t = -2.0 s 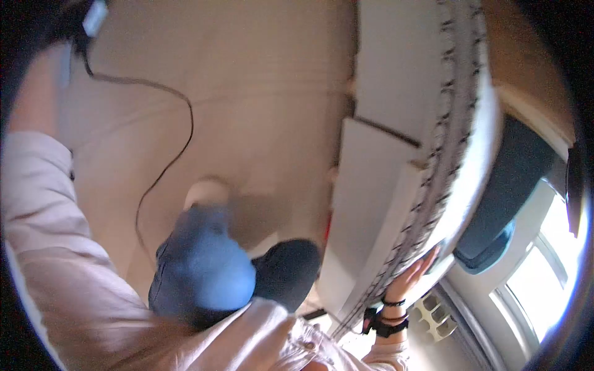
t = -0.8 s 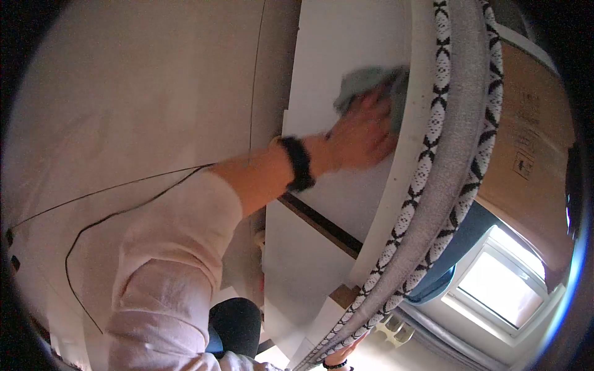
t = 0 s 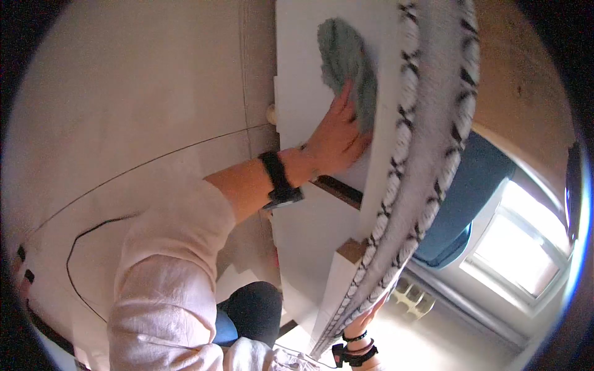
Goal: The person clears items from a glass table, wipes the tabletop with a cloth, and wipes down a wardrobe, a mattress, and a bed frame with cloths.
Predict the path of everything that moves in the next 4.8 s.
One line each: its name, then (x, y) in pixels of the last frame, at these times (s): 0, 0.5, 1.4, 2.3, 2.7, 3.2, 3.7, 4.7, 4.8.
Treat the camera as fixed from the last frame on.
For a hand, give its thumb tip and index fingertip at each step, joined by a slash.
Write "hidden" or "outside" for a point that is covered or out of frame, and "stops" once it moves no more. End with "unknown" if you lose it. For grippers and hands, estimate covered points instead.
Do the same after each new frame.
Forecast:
green cleaning cloth: (348, 67) (290, 190) (389, 301) (394, 311) (372, 335) (371, 309) stops
green cleaning cloth: hidden (387, 304) (356, 326) (350, 324) (338, 361) (321, 345) (329, 339) (353, 313) (354, 314)
left hand: (359, 133)/(356, 114) (297, 223)/(301, 207) (368, 309)/(386, 300) (401, 313)/(398, 307) (379, 334)/(379, 330) (366, 313)/(372, 306) stops
right hand: (371, 307)/(386, 286) (371, 304)/(391, 287) (345, 334)/(354, 325) (347, 336)/(354, 329) (339, 361)/(335, 360) (326, 344)/(321, 338) (333, 337)/(330, 331) (359, 313)/(351, 308) (358, 317)/(349, 311)

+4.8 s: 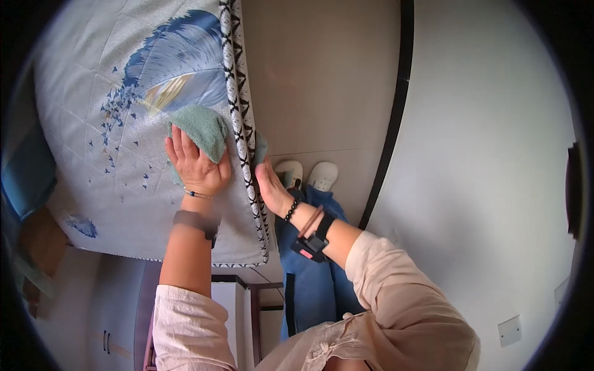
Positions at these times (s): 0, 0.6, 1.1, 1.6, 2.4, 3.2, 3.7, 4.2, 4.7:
green cleaning cloth: (200, 132) (204, 131) (184, 117) hidden hidden hidden hidden hidden hidden
green cleaning cloth: (260, 148) (252, 84) (261, 22) outside hidden outside outside outside outside
left hand: (220, 147)/(211, 124) (222, 152)/(213, 127) (197, 131)/(184, 107) unknown
right hand: (258, 158)/(258, 140) (257, 59)/(253, 72) (254, 9)/(245, 33) outside unknown

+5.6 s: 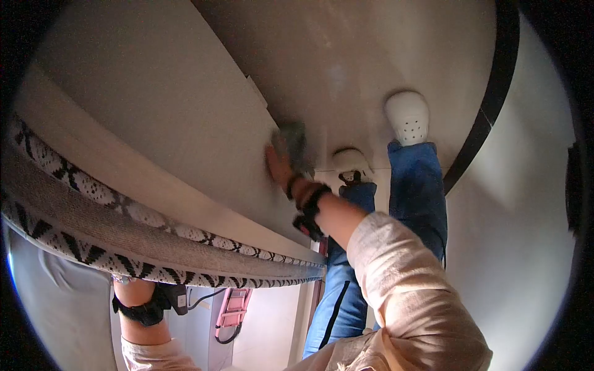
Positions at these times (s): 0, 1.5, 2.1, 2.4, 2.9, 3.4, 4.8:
green cleaning cloth: hidden hidden (51, 219) (62, 222) (56, 220) (105, 248) (248, 272)
green cleaning cloth: (292, 146) (311, 207) (255, 168) (126, 9) (292, 144) (265, 216) (331, 268)
left hand: (153, 250)/(140, 229) (75, 213)/(60, 197) (57, 213)/(56, 186) (77, 223)/(68, 208) (68, 216)/(61, 199) (119, 250)/(101, 233) (262, 265)/(248, 266)
right hand: (261, 140)/(270, 124) (302, 191)/(294, 193) (240, 209)/(226, 194) (104, 81)/(97, 52) (274, 161)/(272, 153) (261, 223)/(238, 226) (336, 262)/(330, 257)

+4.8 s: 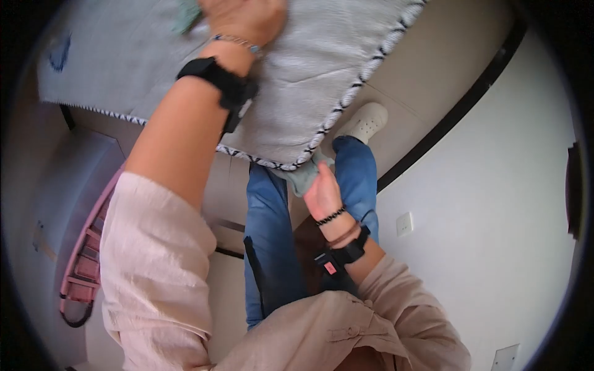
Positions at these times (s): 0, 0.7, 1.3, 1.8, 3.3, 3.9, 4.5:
green cleaning cloth: (188, 16) (228, 160) (124, 111) (85, 97) (53, 127) (52, 83) (42, 84)
green cleaning cloth: (303, 175) (173, 169) (112, 83) (124, 73) (32, 116) (35, 90) (34, 88)
left hand: outside (214, 158)/(222, 146) (113, 117)/(130, 100) (79, 104)/(91, 91) (57, 126)/(53, 126) (53, 85)/(51, 78) (39, 87)/(41, 80)
right hand: (323, 160)/(306, 151) (152, 150)/(164, 150) (122, 94)/(115, 76) (133, 90)/(127, 70) (31, 116)/(28, 115) unknown

